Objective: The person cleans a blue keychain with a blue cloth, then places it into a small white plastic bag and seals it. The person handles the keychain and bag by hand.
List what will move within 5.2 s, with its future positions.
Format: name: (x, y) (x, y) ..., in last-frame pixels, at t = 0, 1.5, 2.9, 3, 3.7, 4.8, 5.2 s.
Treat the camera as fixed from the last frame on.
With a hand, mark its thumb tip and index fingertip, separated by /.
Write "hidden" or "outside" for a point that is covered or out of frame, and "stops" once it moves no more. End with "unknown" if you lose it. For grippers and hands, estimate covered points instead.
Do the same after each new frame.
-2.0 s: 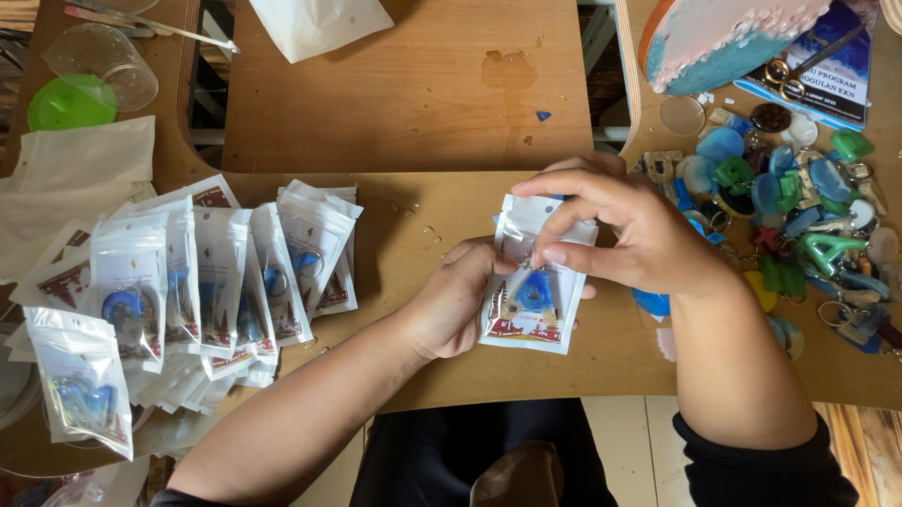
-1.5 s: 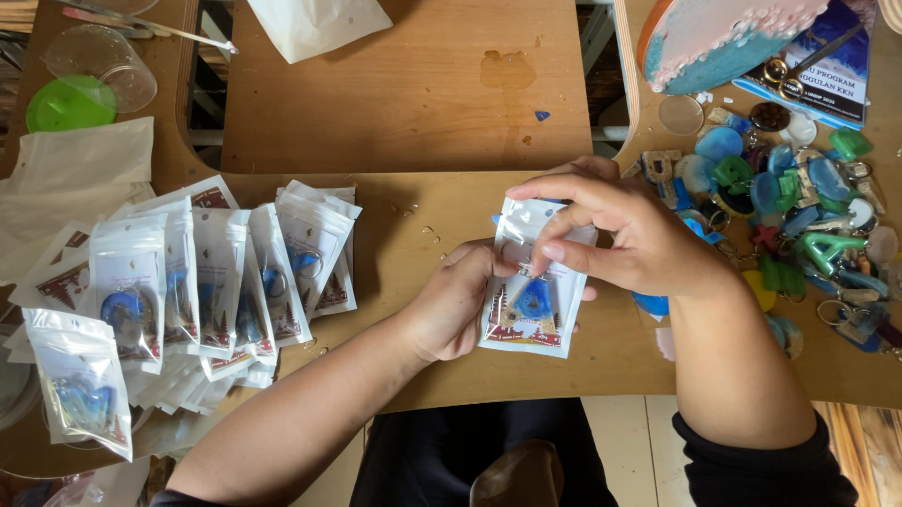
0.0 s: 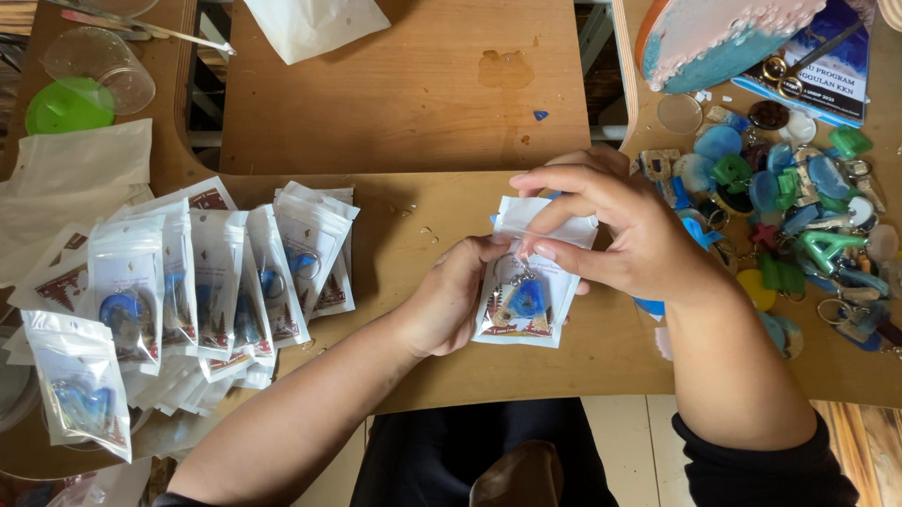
small white plastic zip bag: (533, 272) (512, 230) (499, 241) (497, 240) (499, 241) (506, 235) (504, 236)
blue letter A keychain: (524, 300) (509, 261) (496, 268) (496, 268) (498, 267) stops
left hand: (506, 245)/(553, 251) (511, 205)/(510, 199) (498, 199)/(490, 204) (501, 198)/(492, 207) (486, 194)/(486, 208) (500, 188)/(499, 202) (497, 188)/(496, 202)
right hand: (533, 245)/(519, 186) (534, 191)/(532, 199) (493, 196)/(500, 189) (494, 196)/(500, 190) (498, 194)/(505, 185) stops

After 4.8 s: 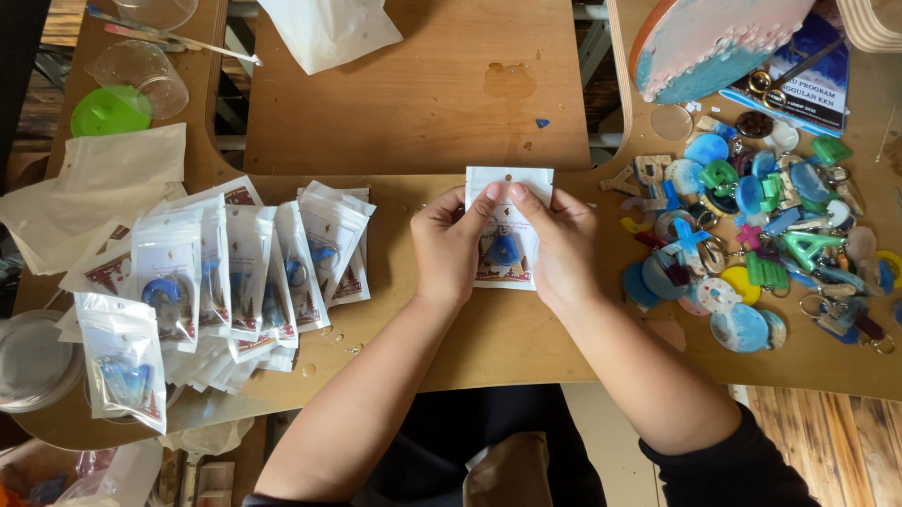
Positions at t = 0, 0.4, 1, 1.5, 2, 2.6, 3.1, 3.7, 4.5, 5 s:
left hand: (502, 185)/(501, 199) (500, 185)/(499, 198) (491, 186)/(496, 196) (474, 186)/(494, 198) (474, 171)/(487, 195) (465, 167)/(482, 197) (470, 161)/(484, 205) (509, 185)/(503, 194) (487, 171)/(497, 187) (460, 180)/(476, 192)
right hand: (501, 184)/(507, 177) (503, 184)/(507, 177) (508, 181)/(509, 176) (512, 174)/(506, 182) (521, 175)/(512, 181) (538, 173)/(524, 172) (535, 171)/(521, 172) (506, 188)/(510, 182) (546, 165)/(525, 171) (547, 170)/(534, 174)

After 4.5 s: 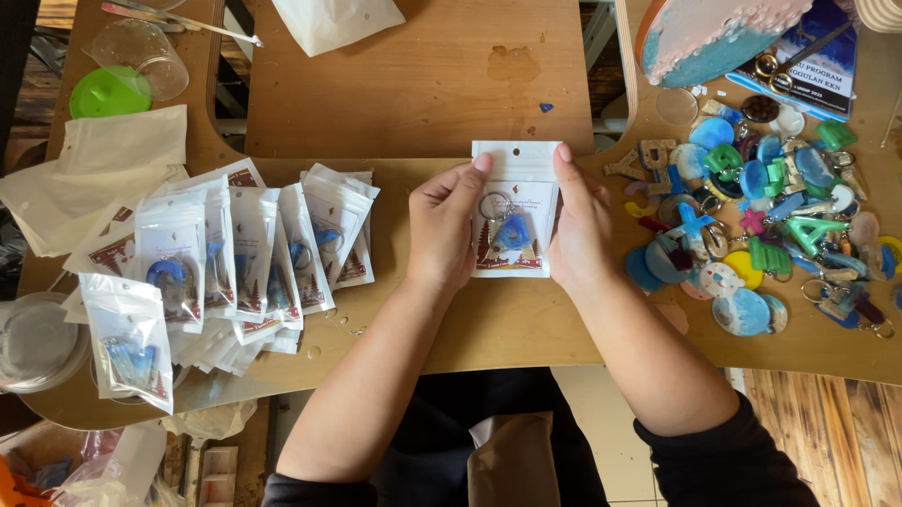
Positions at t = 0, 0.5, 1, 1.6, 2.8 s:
small white plastic zip bag: (513, 210) (509, 201) (515, 198) (517, 193) (471, 220)
blue letter A keychain: (512, 235) (512, 225) (507, 223) (516, 218) (467, 250)
left hand: (493, 150)/(503, 167) (464, 161)/(481, 174) (481, 152)/(482, 155) (484, 157)/(483, 159) (423, 177)/(425, 178)
right hand: (552, 145)/(531, 150) (553, 150)/(540, 155) (566, 153)/(560, 162) (564, 147)/(560, 157) (584, 152)/(557, 163)

